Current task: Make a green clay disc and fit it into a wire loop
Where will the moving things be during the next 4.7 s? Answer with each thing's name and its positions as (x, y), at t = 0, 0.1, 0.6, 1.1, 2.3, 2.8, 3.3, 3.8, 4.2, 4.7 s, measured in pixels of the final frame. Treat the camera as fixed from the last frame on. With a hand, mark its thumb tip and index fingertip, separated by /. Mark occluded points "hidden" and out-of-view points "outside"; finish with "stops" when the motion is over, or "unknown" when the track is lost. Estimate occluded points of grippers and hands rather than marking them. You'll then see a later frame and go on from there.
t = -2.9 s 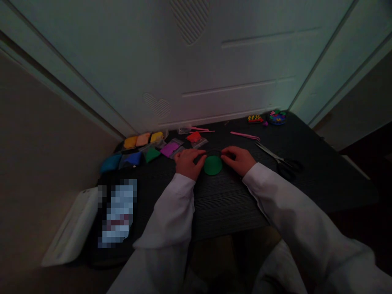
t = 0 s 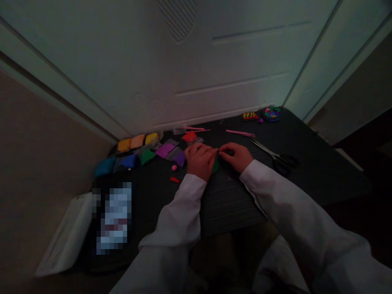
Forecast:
left hand: (216, 154)/(218, 150) (216, 155)/(218, 150) (214, 154)/(217, 145) (216, 153)/(217, 150) (219, 153)/(219, 149) (219, 152)/(219, 148) (216, 152)/(215, 149) (213, 153)/(213, 151) (203, 157)/(200, 146) (200, 158)/(197, 150)

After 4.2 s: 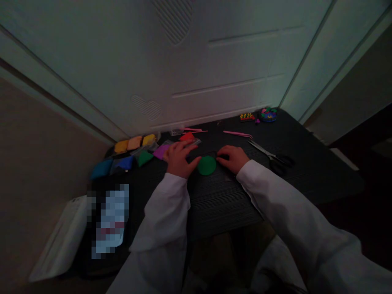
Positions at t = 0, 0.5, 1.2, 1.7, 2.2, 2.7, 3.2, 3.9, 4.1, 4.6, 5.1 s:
thin black wire-like strip: (210, 152) (208, 152) (207, 152) (207, 152) (207, 151) (207, 151) (199, 153) (197, 154) (196, 155) hidden hidden
left hand: (200, 158)/(197, 147) (197, 159)/(194, 151) (194, 164)/(195, 155) (194, 165)/(196, 154) (193, 161)/(196, 149) (194, 160)/(195, 148) stops

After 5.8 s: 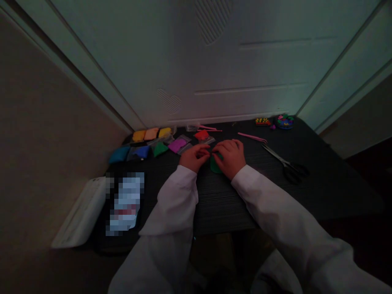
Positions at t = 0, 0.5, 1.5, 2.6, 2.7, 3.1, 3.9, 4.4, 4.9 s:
right hand: (216, 155)/(214, 152) (216, 154)/(213, 152) (216, 154)/(214, 151) (217, 154)/(214, 151) (216, 154)/(214, 151) (216, 155)/(214, 151) (232, 157)/(229, 150) (231, 160)/(231, 158) (231, 161)/(230, 158)

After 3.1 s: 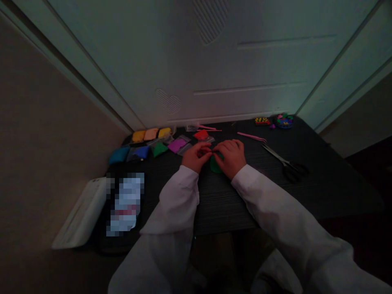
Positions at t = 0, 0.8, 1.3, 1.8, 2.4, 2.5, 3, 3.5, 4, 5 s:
left hand: (211, 154)/(211, 145) (211, 158)/(211, 149) (208, 162)/(210, 151) (208, 163)/(212, 150) (209, 163)/(211, 154) (208, 163)/(211, 154) (210, 162)/(210, 155) (210, 160)/(211, 155) (213, 157)/(208, 156) (214, 155)/(208, 158)
right hand: (216, 154)/(213, 151) (231, 156)/(229, 149) (231, 160)/(231, 157) (231, 160)/(230, 157) (230, 161)/(230, 158) (230, 161)/(230, 158) (230, 161)/(229, 158) (230, 160)/(229, 158) (229, 161)/(229, 158) (227, 153)/(231, 159)

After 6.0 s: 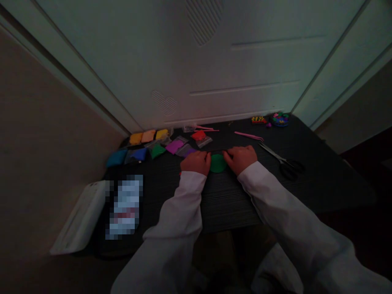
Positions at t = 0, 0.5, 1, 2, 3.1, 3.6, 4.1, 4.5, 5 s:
small red clay roll: hidden hidden hidden hidden hidden hidden (183, 175) (183, 174) (212, 191)
left hand: (210, 153)/(206, 156) (211, 155)/(205, 161) (211, 158)/(206, 163) (211, 159)/(206, 163) (208, 162)/(206, 159) (207, 162)/(207, 159) (177, 172)/(178, 166) (182, 176)/(181, 173) (208, 193)/(211, 184)
right hand: (224, 152)/(228, 157) (224, 154)/(229, 159) (225, 155)/(230, 160) (224, 157)/(228, 159) (228, 160)/(227, 158) (227, 160)/(227, 158) (233, 155)/(230, 148) (234, 153)/(231, 146) (241, 149)/(236, 145)

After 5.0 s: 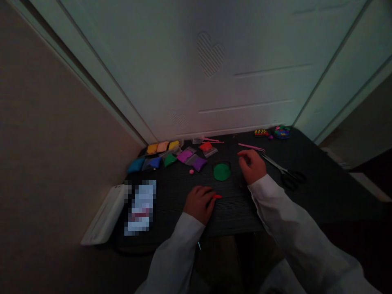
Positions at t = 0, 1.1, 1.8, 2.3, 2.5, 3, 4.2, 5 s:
small red clay roll: (217, 197) (222, 200) hidden hidden hidden (217, 208) (218, 202) (223, 201)
clear plastic protractor: (243, 181) (256, 180) stops
left hand: (213, 199)/(216, 191) (217, 204)/(224, 190) (189, 189)/(187, 185) (186, 189)/(184, 186) stops
right hand: (243, 159)/(238, 155) (257, 186)/(254, 175) (212, 191)/(218, 193) (209, 195)/(218, 196) (211, 192)/(221, 194) (219, 213)/(215, 195) (215, 230)/(212, 200) (222, 212)/(221, 189)

